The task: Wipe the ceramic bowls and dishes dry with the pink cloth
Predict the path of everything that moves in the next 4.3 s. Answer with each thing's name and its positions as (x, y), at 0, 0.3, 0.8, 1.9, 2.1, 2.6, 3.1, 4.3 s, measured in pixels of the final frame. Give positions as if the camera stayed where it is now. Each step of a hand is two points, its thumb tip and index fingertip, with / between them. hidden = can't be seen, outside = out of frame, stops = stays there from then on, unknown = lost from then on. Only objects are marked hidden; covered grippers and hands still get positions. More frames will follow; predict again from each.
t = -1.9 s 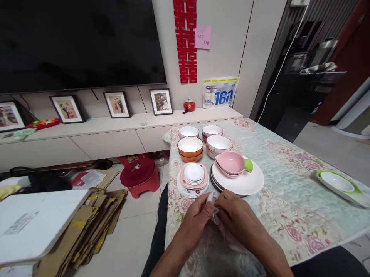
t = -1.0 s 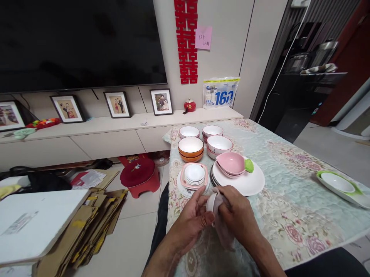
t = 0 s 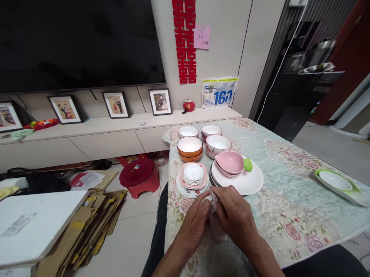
small white bowl: (208, 202) (211, 202) (205, 197) (237, 208) (293, 197) (334, 177) (335, 175) (316, 173)
pink cloth: (216, 222) (218, 224) (216, 229) (230, 236) (234, 228) (235, 225) (234, 226) (229, 240)
left hand: (209, 199)/(215, 191) (209, 203)/(208, 184) (204, 200)/(202, 188) (224, 208)/(224, 204) (228, 208)/(227, 206) (229, 212)/(227, 207) (228, 212)/(227, 209) (229, 221)/(235, 226)
right hand: (220, 199)/(210, 190) (220, 197)/(213, 184) (218, 202)/(210, 198) (244, 225)/(241, 231) (309, 215)/(301, 214) (341, 179)/(339, 183) (338, 182)/(334, 185) (203, 179)/(198, 181)

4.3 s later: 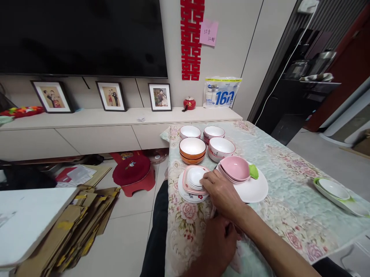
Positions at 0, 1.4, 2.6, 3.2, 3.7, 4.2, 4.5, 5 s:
small white bowl: (196, 175) (214, 208) (229, 211) (226, 207) (230, 204) (250, 180) (246, 183) (238, 184)
pink cloth: (236, 250) (228, 234) (236, 214) (238, 224) (238, 203) (261, 200) (252, 180) (245, 177)
left hand: (235, 230)/(241, 235) (204, 197)/(217, 192) (225, 203)/(232, 195) (226, 212)/(226, 191) (229, 211)/(229, 190) (246, 179)/(249, 165) (240, 180)/(246, 168) (229, 177)/(239, 168)
right hand: (208, 184)/(203, 187) (225, 227)/(219, 211) (237, 219)/(227, 214) (233, 213)/(228, 211) (242, 209)/(235, 200) (258, 189)/(251, 182) (254, 179)/(247, 173) (249, 181)/(242, 178)

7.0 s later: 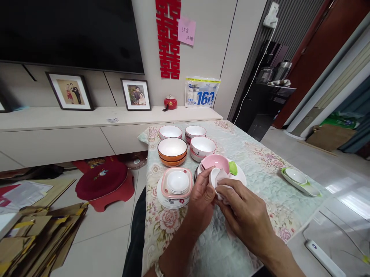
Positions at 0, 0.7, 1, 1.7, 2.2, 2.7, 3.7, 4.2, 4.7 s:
small white bowl: (217, 181) (228, 191) (226, 188) (222, 193) (224, 194) (225, 189) (231, 195) (230, 197) (226, 194)
pink cloth: (224, 180) (255, 207) (253, 195) (234, 208) (228, 192) (242, 209) (248, 213) (245, 209) (231, 214)
left hand: (213, 185)/(213, 168) (222, 192)/(217, 187) (224, 193)/(218, 188) (232, 198)/(226, 200) (232, 198)/(229, 198) (227, 194)/(221, 194) (235, 203)/(229, 200) (237, 204)/(232, 206) (237, 202)/(233, 204)
right hand: (222, 197)/(215, 192) (239, 199)/(236, 191) (239, 192)/(237, 181) (233, 192)/(224, 178) (227, 202)/(221, 185) (244, 181)/(237, 179) (244, 182)/(239, 180) (237, 187)/(231, 184) (227, 196)/(221, 192)

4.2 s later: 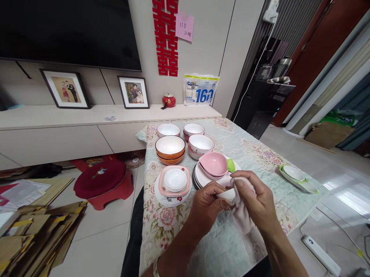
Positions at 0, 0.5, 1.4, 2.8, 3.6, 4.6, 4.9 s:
pink cloth: (242, 206) (227, 212) (228, 215) (244, 208) (235, 207) (227, 187) (243, 202)
right hand: (234, 184)/(228, 181) (224, 193)/(218, 190) (225, 193)/(219, 189) (237, 181)/(233, 181) (239, 180)/(234, 175) (224, 192)/(218, 189) (243, 174)/(235, 175)

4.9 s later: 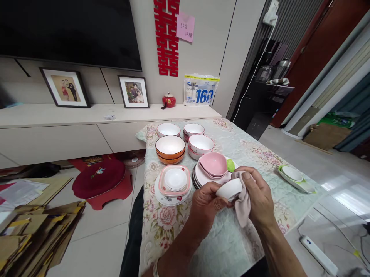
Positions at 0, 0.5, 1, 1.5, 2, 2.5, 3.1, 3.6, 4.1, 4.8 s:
small white bowl: (230, 189) (226, 189) (227, 192) (231, 192) (222, 182) (221, 182) (221, 181) (219, 181) (224, 183) (228, 193)
pink cloth: (243, 202) (229, 192) (239, 205) (244, 202) (239, 196) (231, 202) (228, 206) (222, 209) (228, 214) (239, 204)
left hand: (230, 199)/(227, 198) (234, 200)/(229, 201) (232, 196)/(229, 197) (230, 199)/(231, 199) (219, 185)/(220, 184) (222, 189)/(221, 187) (221, 187)/(219, 188) (221, 186)/(219, 187) (226, 193)/(225, 193) (235, 199)/(233, 202)
right hand: (243, 173)/(235, 174) (228, 193)/(221, 186) (236, 180)/(231, 177) (245, 174)/(236, 174) (243, 183)/(242, 168) (228, 189)/(226, 183) (228, 189)/(228, 187) (224, 191)/(222, 188) (228, 191)/(225, 189) (234, 184)/(231, 180)

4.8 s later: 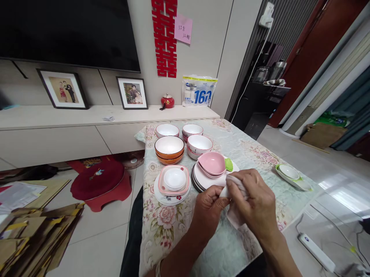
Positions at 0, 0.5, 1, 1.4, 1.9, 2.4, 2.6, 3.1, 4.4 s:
small white bowl: (226, 191) (227, 189) (227, 185) (230, 188) (223, 191) (223, 190) (228, 190) (222, 183) (226, 189)
pink cloth: (236, 202) (241, 204) (246, 201) (252, 201) (232, 212) (229, 216) (240, 201) (232, 201) (245, 221)
left hand: (232, 197)/(230, 200) (230, 196)/(228, 197) (224, 193)/(224, 191) (226, 193)/(228, 191) (229, 197)/(229, 198) (228, 194)/(229, 197) (230, 198)/(230, 198) (224, 189)/(223, 191) (217, 183)/(221, 175)
right hand: (232, 182)/(229, 178) (238, 181)/(235, 178) (241, 176)/(236, 174) (242, 175)/(237, 176) (228, 190)/(221, 180) (227, 191)/(220, 182) (238, 178)/(234, 174) (231, 184)/(231, 179) (232, 195)/(230, 189)

